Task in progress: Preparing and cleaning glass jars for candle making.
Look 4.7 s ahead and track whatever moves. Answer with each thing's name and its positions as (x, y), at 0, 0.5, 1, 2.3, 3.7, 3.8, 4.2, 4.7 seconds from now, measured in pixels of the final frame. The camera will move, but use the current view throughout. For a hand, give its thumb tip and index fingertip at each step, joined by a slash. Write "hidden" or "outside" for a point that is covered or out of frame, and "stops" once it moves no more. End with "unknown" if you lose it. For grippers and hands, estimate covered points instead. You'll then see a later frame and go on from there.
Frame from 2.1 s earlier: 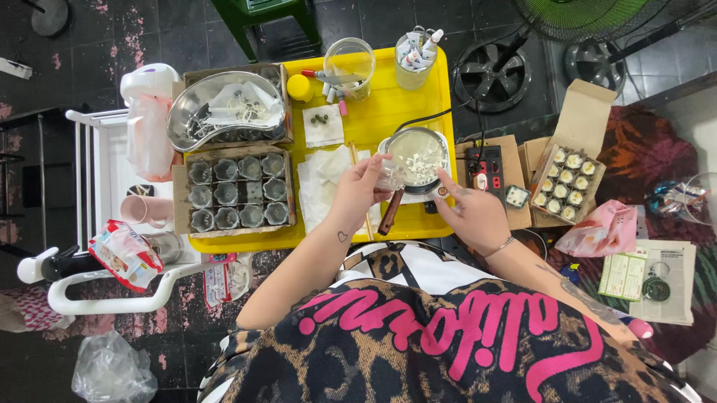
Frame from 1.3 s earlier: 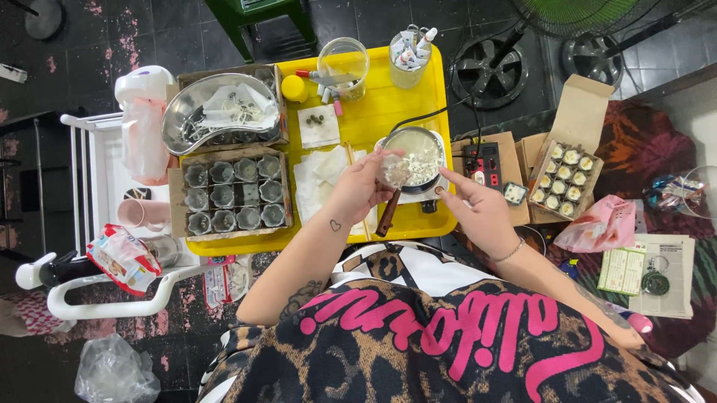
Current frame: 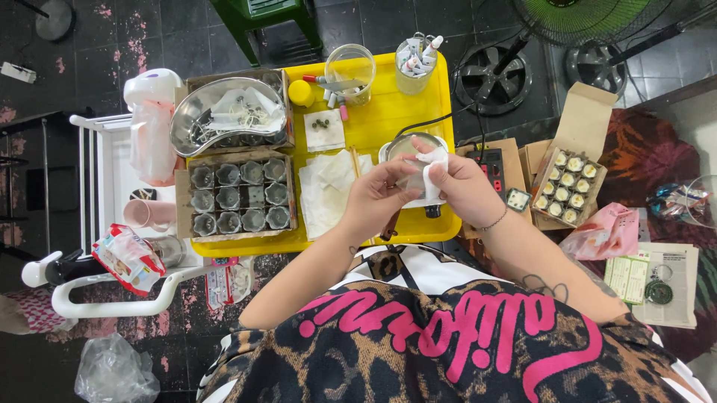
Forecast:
small clear glass jar: (413, 174) (412, 161) (407, 158) (407, 157) (417, 172) (421, 174) (409, 161) (410, 164)
crumpled white tissue: (434, 170) (449, 156) (420, 147) (433, 154) (441, 166) (440, 166) (436, 166) (427, 170)
left hand: (415, 194)/(415, 172) (406, 178)/(399, 131) (410, 167)/(405, 143) (404, 165)/(403, 147) (413, 184)/(412, 158) (413, 184)/(412, 160) (401, 169)/(400, 149) (412, 176)/(401, 154)
right hand: (433, 164)/(412, 148) (455, 142)/(442, 139) (427, 163)/(424, 142) (440, 161)/(437, 147) (443, 165)/(433, 162) (443, 160)/(432, 163) (441, 163)/(432, 155) (429, 177)/(427, 158)

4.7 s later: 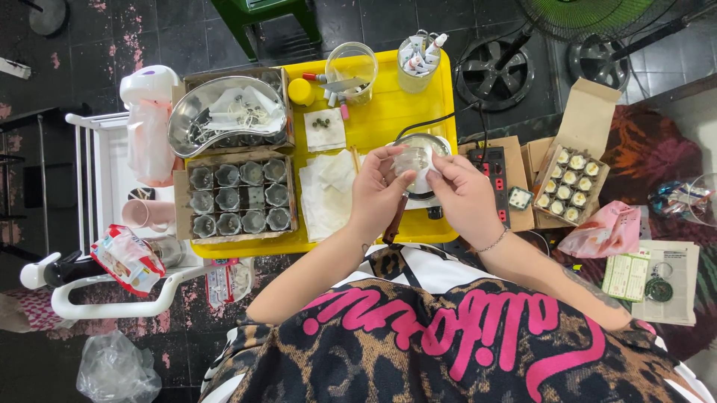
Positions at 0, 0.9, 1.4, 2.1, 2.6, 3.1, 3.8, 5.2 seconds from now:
small clear glass jar: (410, 162) (412, 168) (407, 164) (404, 177) (408, 176) (411, 178) (412, 176) (309, 205)
crumpled white tissue: (427, 168) (435, 170) (452, 166) (426, 177) (431, 171) (431, 169) (426, 172) (469, 201)
left hand: (411, 175)/(401, 152) (404, 172)/(407, 153) (400, 169)/(400, 149) (401, 184)/(401, 163) (399, 180)/(404, 160) (414, 188)/(412, 164) (418, 188)/(410, 164) (314, 211)/(303, 192)
right hand: (429, 175)/(427, 156) (439, 173)/(439, 161) (455, 158)/(453, 146) (423, 175)/(417, 167) (434, 171)/(427, 160) (430, 168)/(422, 161) (432, 175)/(415, 163) (480, 199)/(469, 196)

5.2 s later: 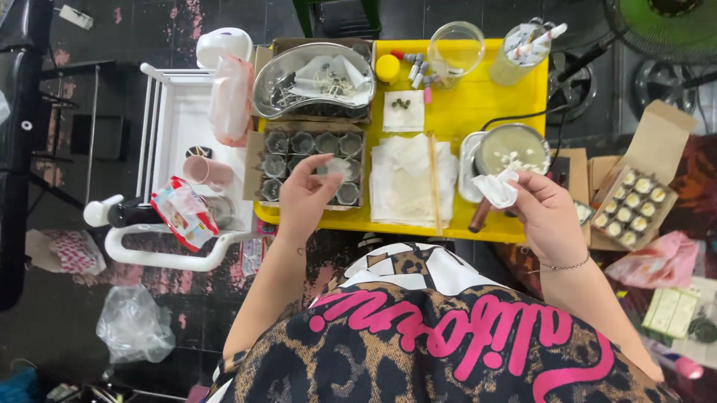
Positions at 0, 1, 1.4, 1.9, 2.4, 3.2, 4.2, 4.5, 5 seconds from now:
small clear glass jar: (335, 171) (378, 177) (253, 113) stops
small clear glass jar: (280, 178) (280, 178) (280, 178) (352, 199) (348, 195) (367, 179) (430, 125) (427, 125) (423, 131)
crumpled white tissue: (496, 188) (615, 229) (600, 223) (578, 218) (569, 218) (554, 221) (471, 189) (464, 185) (465, 179)
left hand: (338, 179)/(330, 159) (371, 191)/(363, 155) (359, 211)/(343, 192) (360, 212)/(340, 201) (356, 209)/(337, 194) (355, 180)/(369, 170) (436, 147)/(424, 115) (434, 145)/(420, 114) (430, 150)/(417, 118)
right hand: (509, 187)/(497, 183) (631, 234)/(629, 228) (617, 228)/(615, 221) (597, 225)/(597, 214) (587, 223)/(586, 212) (576, 220)/(571, 211) (463, 171)/(457, 135) (457, 168)/(442, 140) (461, 159)/(441, 136)

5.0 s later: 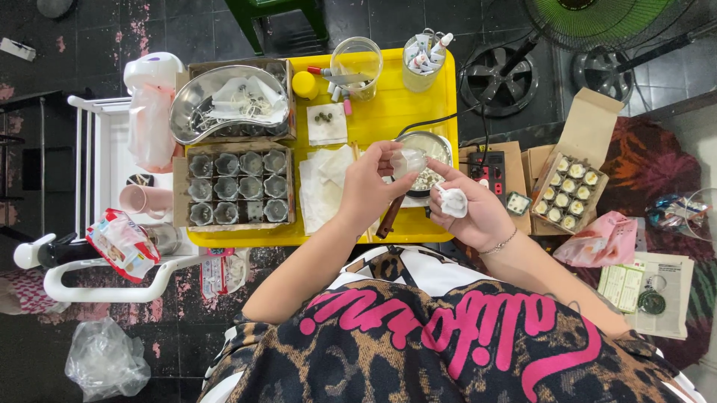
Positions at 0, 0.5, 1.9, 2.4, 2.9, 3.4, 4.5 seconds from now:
small clear glass jar: (408, 162) (389, 164) (276, 225) (285, 222) stops
small clear glass jar: (251, 163) (251, 163) (251, 163) (251, 163) (251, 163) (251, 163) (286, 185)
crumpled white tissue: (451, 201) (482, 185) (501, 200) (504, 219) (513, 229) (502, 233) (499, 235)
left hand: (416, 176)/(401, 146) (401, 178)/(385, 152) (302, 223)/(285, 201) (307, 184)/(291, 167) stops
right hand: (446, 183)/(425, 161) (460, 203)/(452, 160) (489, 196)/(480, 178) (494, 211)/(495, 180) (502, 224)/(500, 205) (490, 226)/(488, 197) (489, 232)/(485, 204)

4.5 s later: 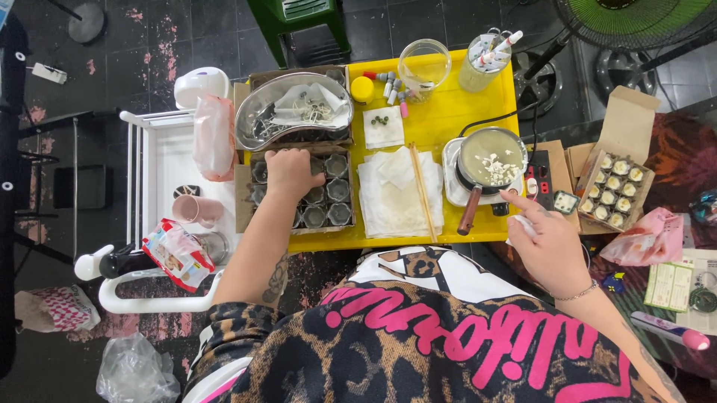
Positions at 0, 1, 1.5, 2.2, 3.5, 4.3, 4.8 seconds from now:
small clear glass jar: (313, 167) (301, 147) (423, 137) (485, 119) (491, 116) (510, 104) (523, 100)
crumpled white tissue: (521, 228) (515, 226) (505, 219) hidden (468, 192) (480, 188) (488, 185)
left hand: (323, 179)/(303, 165) (314, 172)/(300, 156) (391, 165)/(389, 152) (457, 161)/(438, 136) (458, 161)/(435, 135) (424, 130)/(431, 138) (423, 129)/(430, 135)
right hand: (510, 225)/(504, 197) (503, 226)/(495, 200) (494, 215)/(491, 183) (465, 194)/(465, 134) (462, 176)/(459, 142) (468, 180)/(468, 143) (483, 156)/(468, 153)

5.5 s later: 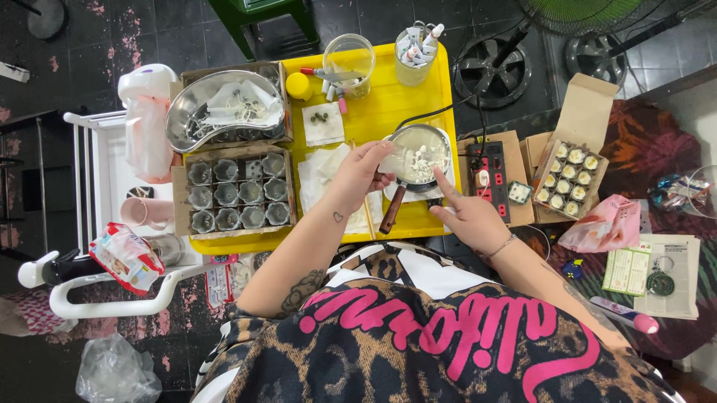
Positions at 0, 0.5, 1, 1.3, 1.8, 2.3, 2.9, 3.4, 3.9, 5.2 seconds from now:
small clear glass jar: (393, 161) (390, 160) (389, 160) (376, 153) (398, 176) (421, 202) (434, 199) (401, 192) (399, 186) (414, 148)
crumpled white tissue: hidden hidden hidden (487, 232) (471, 244) (432, 205) (432, 205) (432, 205) (432, 205) hidden
wooden chopstick: (382, 204) (382, 204) (382, 204) (382, 204) (382, 204) (493, 186) (469, 193) (459, 222) (503, 245) (486, 148)
left hand: (385, 145)/(394, 149) (385, 145)/(394, 151) (380, 145)/(393, 152) (359, 140)/(374, 150) (386, 163)/(401, 176) (409, 190)/(420, 198) (425, 188)/(432, 191) (387, 184)/(397, 186) (388, 174)/(401, 181) (410, 133)/(413, 140)
right hand: (434, 212)/(436, 169) (449, 195)/(448, 160) (471, 206)/(456, 172) (474, 236)/(485, 213) (461, 248)/(463, 238) (487, 211)/(492, 203) (491, 224)/(486, 220) (484, 267)/(484, 258) (504, 270)/(509, 270) (535, 151)/(531, 145)

